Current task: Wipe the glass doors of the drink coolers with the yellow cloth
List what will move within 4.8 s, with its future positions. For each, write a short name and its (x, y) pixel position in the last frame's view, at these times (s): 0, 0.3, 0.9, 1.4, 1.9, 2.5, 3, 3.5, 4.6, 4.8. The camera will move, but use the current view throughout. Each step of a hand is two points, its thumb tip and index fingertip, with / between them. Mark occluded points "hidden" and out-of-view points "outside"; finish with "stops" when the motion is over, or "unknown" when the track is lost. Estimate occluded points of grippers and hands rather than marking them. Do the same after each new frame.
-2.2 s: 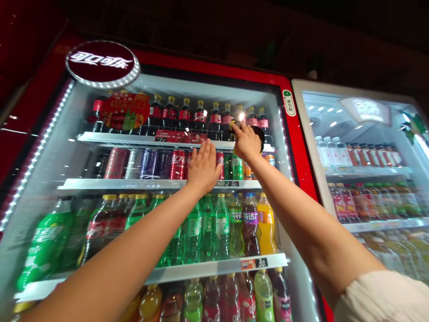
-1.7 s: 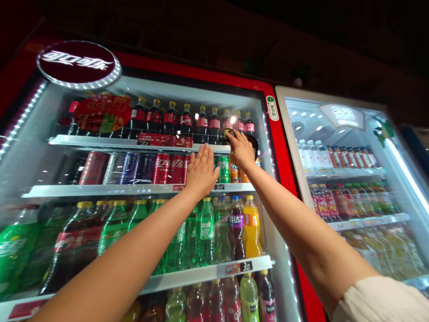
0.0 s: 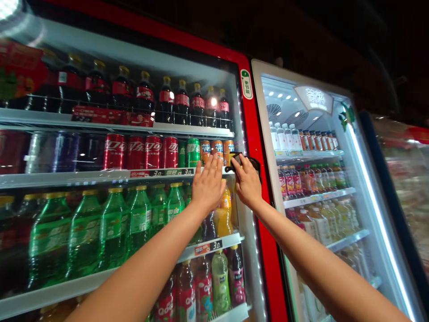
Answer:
yellow and black cleaning cloth: (245, 166) (240, 154) (229, 154) (214, 155) (209, 152) (209, 168) (219, 205) (223, 219) (252, 205) (258, 212)
left hand: (225, 180)/(224, 157) (215, 178)/(213, 152) (204, 175)/(200, 151) (197, 175)/(196, 148) (199, 172)/(200, 149) (202, 186)/(204, 166) (206, 224)/(215, 202) (210, 241)/(221, 220) (255, 215)/(255, 192) (265, 227)/(260, 201)
right hand: (239, 174)/(231, 157) (234, 163)/(227, 146) (218, 162)/(215, 147) (205, 159)/(202, 148) (203, 160)/(196, 147) (206, 178)/(203, 160) (214, 219)/(215, 197) (223, 238)/(219, 213) (262, 225)/(258, 203) (272, 228)/(266, 211)

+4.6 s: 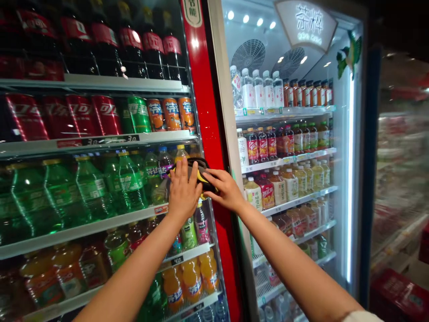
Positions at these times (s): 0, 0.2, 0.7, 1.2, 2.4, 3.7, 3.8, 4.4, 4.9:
yellow and black cleaning cloth: (195, 174) (204, 180) (212, 187) (220, 175) (247, 139) (239, 63) (240, 70) (241, 66) (256, 66)
left hand: (201, 183)/(198, 162) (214, 193)/(207, 170) (214, 195)/(216, 175) (228, 184)/(222, 163) (249, 161)/(248, 143) (232, 79)/(229, 61) (233, 86)/(230, 69) (222, 76)/(217, 55) (235, 79)/(233, 58)
right hand: (204, 193)/(199, 173) (216, 195)/(209, 179) (222, 200)/(217, 183) (230, 185)/(223, 169) (254, 154)/(248, 140) (238, 69)/(230, 57) (238, 78)/(229, 65) (238, 67)/(231, 54) (253, 71)/(250, 56)

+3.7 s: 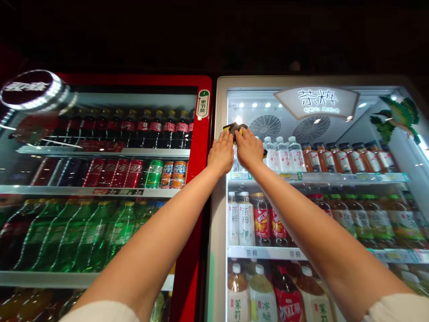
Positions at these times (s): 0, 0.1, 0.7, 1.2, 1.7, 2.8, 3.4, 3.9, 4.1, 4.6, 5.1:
yellow and black cleaning cloth: (240, 137) (241, 142) (244, 138) (260, 138) (270, 125) (305, 121) (327, 122) (346, 123) (341, 134) (353, 131) (366, 134)
left hand: (232, 150)/(232, 136) (232, 156)/(232, 141) (224, 147)/(222, 132) (236, 149)/(235, 134) (249, 149)/(249, 133) (284, 142)/(282, 126) (298, 143)/(295, 127) (320, 141)/(314, 125) (323, 142)/(315, 128) (333, 141)/(325, 127) (345, 143)/(340, 127)
right hand: (238, 141)/(234, 132) (238, 148)/(232, 138) (240, 140)/(236, 130) (256, 142)/(254, 130) (264, 128)/(262, 117) (303, 125)/(296, 115) (325, 128)/(318, 117) (343, 128)/(336, 117) (338, 140)/(331, 128) (350, 137)/(343, 125) (363, 139)/(354, 125)

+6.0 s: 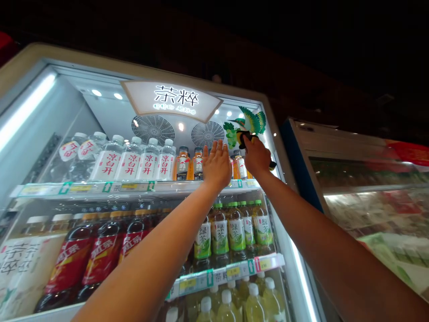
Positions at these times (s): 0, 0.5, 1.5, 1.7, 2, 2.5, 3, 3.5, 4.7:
yellow and black cleaning cloth: (251, 145) (261, 141) (274, 141) (274, 151) (281, 145) (276, 155) (272, 159) (256, 153) (235, 151)
left hand: (228, 160)/(226, 145) (239, 160)/(238, 145) (256, 163)/(252, 149) (257, 165)/(255, 149) (261, 165)/(260, 149) (264, 169)/(262, 153) (265, 164)/(261, 150) (252, 159)/(248, 147) (218, 155)/(223, 144)
right hand: (248, 150)/(243, 137) (257, 143)/(253, 131) (274, 145)/(270, 133) (274, 156)/(268, 143) (281, 151)/(277, 138) (273, 161)/(267, 148) (268, 165)/(260, 153) (252, 157)/(248, 149) (228, 158)/(221, 144)

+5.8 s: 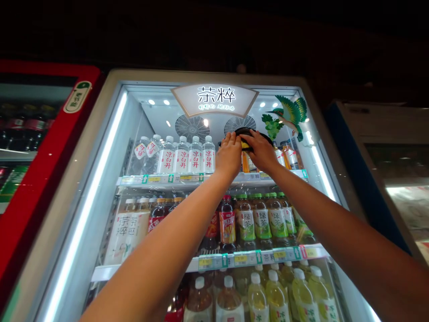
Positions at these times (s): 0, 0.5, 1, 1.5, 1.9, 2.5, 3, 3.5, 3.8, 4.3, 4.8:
yellow and black cleaning cloth: (251, 141) (221, 154) (195, 141) (193, 138) (177, 155) (153, 148) (151, 142) (137, 151) (118, 143) (115, 144) (95, 171)
left hand: (235, 148)/(240, 137) (202, 165)/(210, 150) (175, 150)/(184, 138) (171, 145)/(181, 134) (154, 166)/(166, 151) (129, 162)/(140, 148) (126, 151)/(139, 140) (110, 163)/(129, 150) (87, 154)/(103, 143) (86, 151)/(104, 143) (70, 186)/(90, 171)
right hand: (249, 150)/(239, 136) (220, 165)/(206, 151) (193, 150)/(180, 136) (191, 145)/(178, 133) (175, 165)/(158, 152) (152, 158)/(136, 146) (147, 149)/(136, 138) (140, 161)/(121, 149) (115, 152)/(99, 140) (115, 151)/(100, 137) (79, 185)/(79, 170)

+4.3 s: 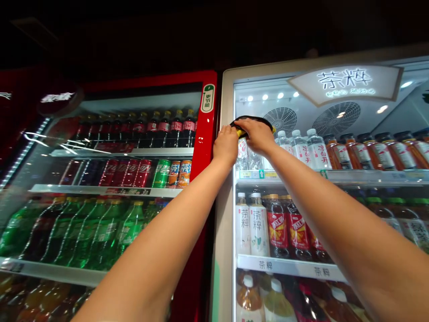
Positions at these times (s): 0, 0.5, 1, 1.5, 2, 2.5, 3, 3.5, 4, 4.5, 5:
yellow and black cleaning cloth: (249, 128) (245, 153) (242, 151) (238, 155) (247, 151) (273, 147) (292, 143) (320, 145) (340, 149) (366, 155) (375, 151)
left hand: (232, 135)/(236, 128) (228, 165)/(233, 153) (244, 170)/(236, 159) (222, 180)/(227, 168) (229, 171)/(226, 154) (236, 174)/(235, 155) (254, 168)/(253, 148) (282, 164)/(275, 146) unknown
right hand: (247, 135)/(233, 123) (238, 164)/(230, 151) (245, 157)/(237, 151) (230, 152)/(237, 134) (241, 155)/(233, 145) (270, 151)/(258, 135) (287, 144)/(275, 137) (316, 146)/(298, 135) (331, 153)/(316, 146) (358, 161)/(340, 149) (368, 158)/(348, 146)

